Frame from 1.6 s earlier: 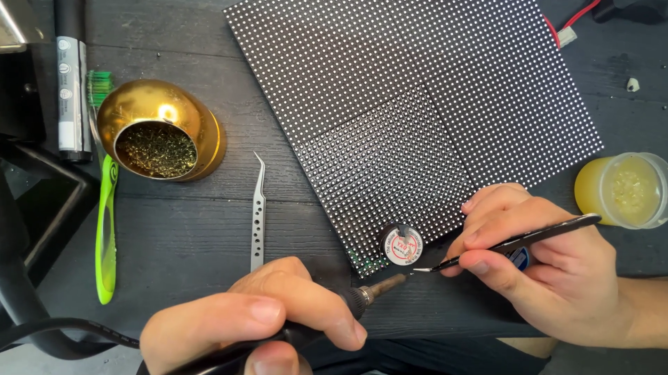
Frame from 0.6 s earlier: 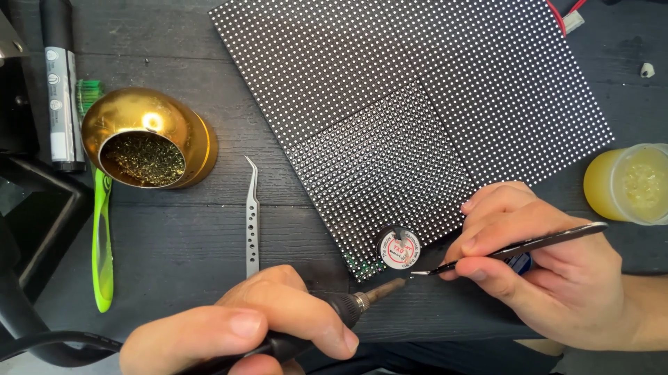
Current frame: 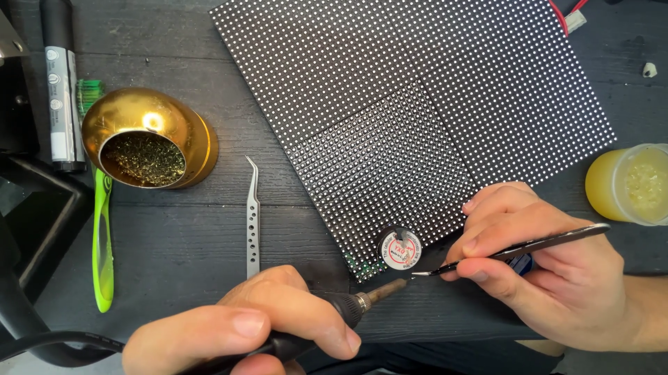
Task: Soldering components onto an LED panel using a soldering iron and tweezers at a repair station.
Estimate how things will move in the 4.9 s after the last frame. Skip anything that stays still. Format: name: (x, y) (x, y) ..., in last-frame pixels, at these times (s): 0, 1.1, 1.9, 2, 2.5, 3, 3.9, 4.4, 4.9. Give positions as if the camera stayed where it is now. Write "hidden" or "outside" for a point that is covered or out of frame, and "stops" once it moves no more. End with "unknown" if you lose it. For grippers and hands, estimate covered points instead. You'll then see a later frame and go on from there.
black soldering iron: (289, 336) (284, 348) (282, 349) (282, 350) (281, 352) (280, 356) (278, 355) stops

